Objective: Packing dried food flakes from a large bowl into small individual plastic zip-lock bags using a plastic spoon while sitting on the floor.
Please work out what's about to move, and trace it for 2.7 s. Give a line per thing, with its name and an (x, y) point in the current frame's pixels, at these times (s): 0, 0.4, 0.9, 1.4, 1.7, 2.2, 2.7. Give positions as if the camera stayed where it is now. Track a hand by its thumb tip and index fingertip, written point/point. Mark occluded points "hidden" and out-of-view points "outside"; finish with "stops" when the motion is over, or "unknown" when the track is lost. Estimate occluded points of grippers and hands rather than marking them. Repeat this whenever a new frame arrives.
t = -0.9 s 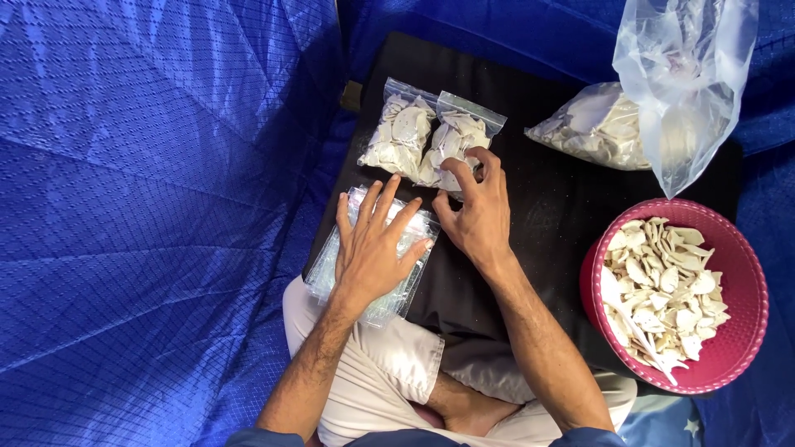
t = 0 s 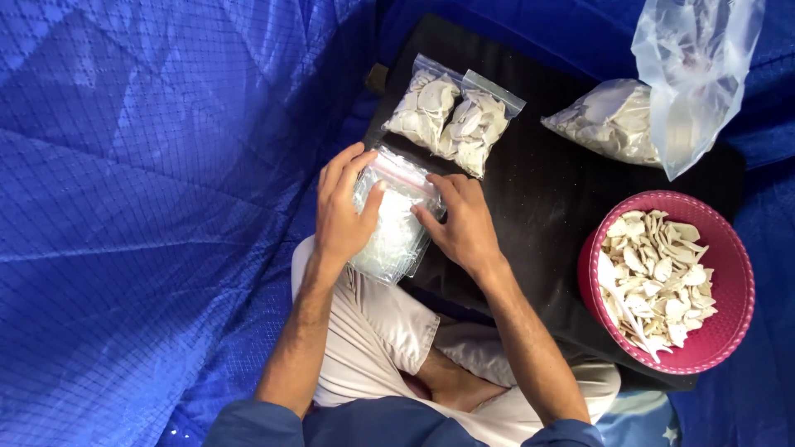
empty clear zip-lock bag: (394, 220) (394, 220) (394, 220) (394, 220) (392, 212) (394, 214) (463, 212)
left hand: (383, 186)/(378, 155) (386, 208)/(373, 178) (387, 214)/(365, 154) (381, 192)/(372, 162) (382, 199)/(385, 190) (401, 227)/(387, 172) (411, 249)/(411, 232)
right hand: (418, 208)/(428, 180) (413, 203)/(419, 192) (416, 201)/(412, 196) (415, 201)/(413, 190) (417, 200)/(415, 178) (425, 197)/(423, 195) (514, 220)/(504, 221)

